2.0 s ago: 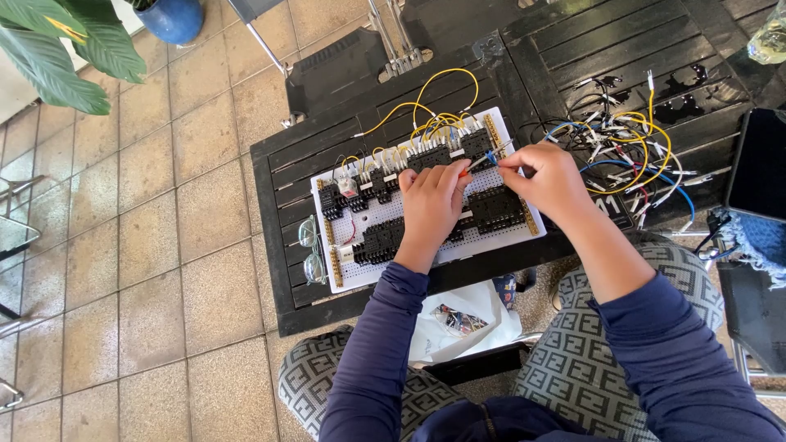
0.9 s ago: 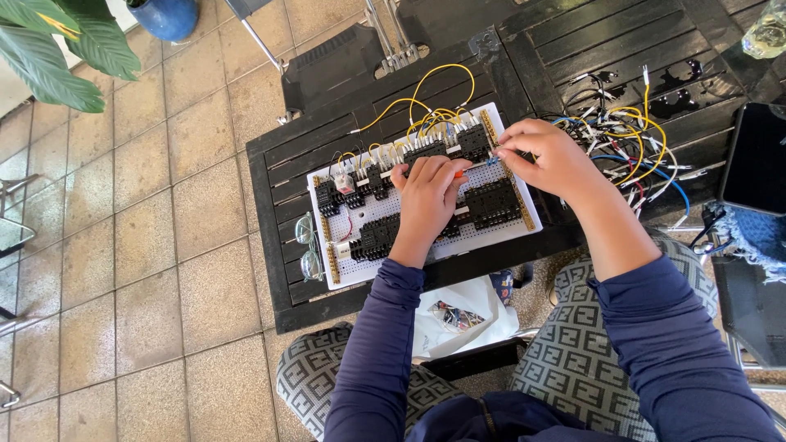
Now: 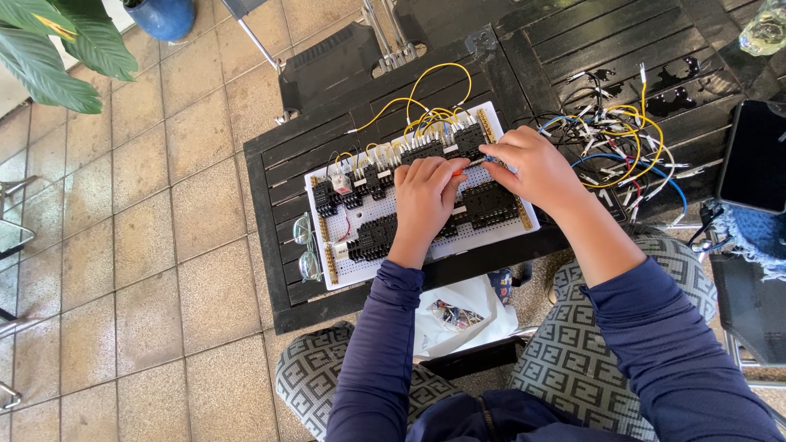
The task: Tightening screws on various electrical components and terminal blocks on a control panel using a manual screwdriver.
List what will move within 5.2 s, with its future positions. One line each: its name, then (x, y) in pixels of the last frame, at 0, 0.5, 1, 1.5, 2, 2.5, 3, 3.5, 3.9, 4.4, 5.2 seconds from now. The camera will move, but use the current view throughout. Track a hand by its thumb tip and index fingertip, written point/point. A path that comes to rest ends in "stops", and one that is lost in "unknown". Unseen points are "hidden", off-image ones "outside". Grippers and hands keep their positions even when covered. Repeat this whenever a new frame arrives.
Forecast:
orange and blue screwdriver: (457, 172) (454, 169) (453, 169) (451, 169) (429, 170) (444, 174) (440, 173) (454, 176) (481, 168) (480, 170) (413, 233)
left hand: (467, 172)/(465, 161) (461, 170)/(461, 163) (461, 171)/(460, 163) (458, 170)/(457, 162) (433, 167)/(436, 161) (460, 171)/(451, 165) (457, 168)/(448, 164) (469, 174)/(461, 164) (494, 164)/(488, 157) (489, 162)/(486, 158) (433, 221)/(429, 212)
right hand: (488, 162)/(482, 152) (482, 162)/(475, 152) (485, 163)/(481, 153) (489, 154)/(493, 147) (492, 160)/(489, 152) (490, 165)/(488, 157) (495, 155)/(490, 149) (496, 158)/(494, 149) (499, 152)/(496, 147) (494, 166)/(496, 155) (503, 170)/(498, 163)

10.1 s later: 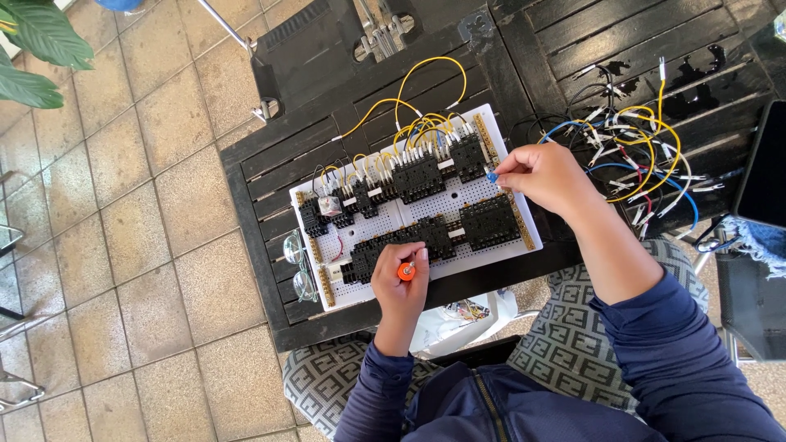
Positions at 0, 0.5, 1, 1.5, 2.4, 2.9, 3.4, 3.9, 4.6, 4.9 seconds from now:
orange and blue screwdriver: (407, 270) (437, 244) (474, 207) hidden hidden hidden hidden hidden (529, 201) (530, 199)
left hand: (421, 249)/(423, 246) (430, 261)/(433, 242) (486, 208)/(469, 180) (512, 207)/(528, 177) (521, 194)/(511, 179) (534, 200)/(535, 148) (535, 204)/(511, 202) (523, 206)/(506, 201) (524, 206)/(541, 165) (547, 196)/(526, 195)

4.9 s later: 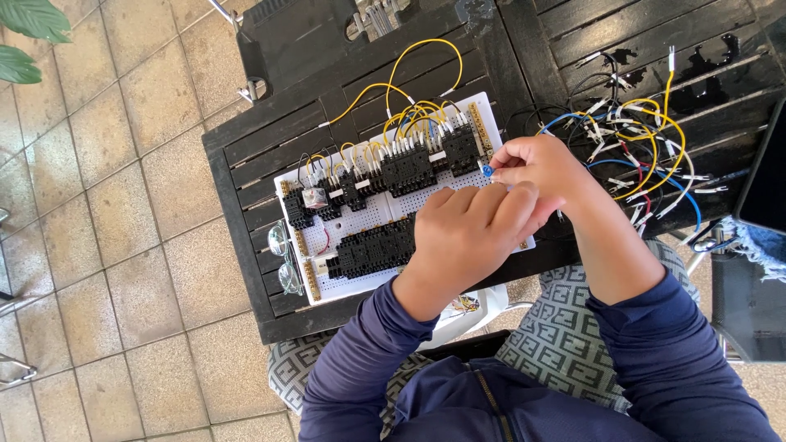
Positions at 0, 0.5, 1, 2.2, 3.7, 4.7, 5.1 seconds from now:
orange and blue screwdriver: (521, 202) (523, 199) (524, 196) (450, 224) (449, 245) (491, 202) (507, 200)
left hand: (540, 200)/(518, 199) (539, 198)/(534, 180) (527, 197)/(536, 172) (460, 214)/(436, 219) (454, 240)/(433, 244) (510, 198)/(506, 151) (527, 201)/(527, 144)

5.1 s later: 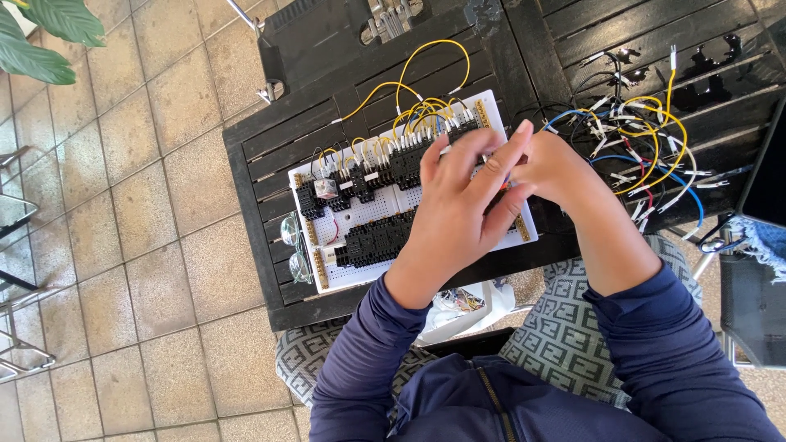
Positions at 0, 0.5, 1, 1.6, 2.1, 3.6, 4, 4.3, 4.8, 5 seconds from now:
orange and blue screwdriver: (506, 183) (496, 177) (511, 197) (513, 204) (503, 199) (510, 201) (506, 197) hidden hidden hidden
left hand: (526, 185)/(524, 128) (530, 203)/(528, 160) (519, 207)/(514, 175) (514, 203)/(529, 175) (495, 197)/(508, 160) (529, 205)/(521, 157) (504, 202)/(522, 169) (501, 186)/(512, 147) (498, 186)/(507, 146) (497, 201)/(529, 150)
right hand: (499, 175)/(512, 174) (506, 172)/(496, 176) (504, 168)/(503, 171) (506, 168)/(500, 170) (502, 172)/(497, 170) (501, 171)/(507, 171) (509, 170)/(510, 175) (511, 168)/(508, 170) (514, 171)/(518, 171) (507, 175)/(508, 172)

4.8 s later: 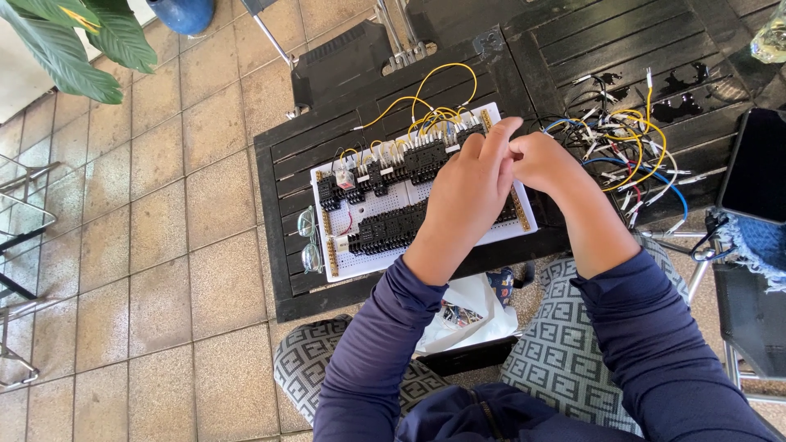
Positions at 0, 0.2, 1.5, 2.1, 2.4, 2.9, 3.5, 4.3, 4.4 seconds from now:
orange and blue screwdriver: hidden hidden (382, 180) (303, 246) (309, 245) (322, 242) (325, 247) (292, 237) (268, 223)
left hand: (504, 160)/(512, 121) (503, 176)/(531, 123) (355, 180)/(349, 170) (269, 245)/(269, 241) (275, 244)/(274, 239) (290, 229)/(289, 228) (294, 232)/(293, 231) (273, 240)/(282, 241) (262, 245)/(265, 228)
right hand: (518, 171)/(521, 173) (512, 173)/(513, 173) (491, 171)/(503, 163) (502, 159)/(512, 159) (494, 155)/(509, 156) (507, 165)/(509, 146) (501, 167)/(511, 142) (589, 94)/(615, 53) (681, 77)/(764, 26)

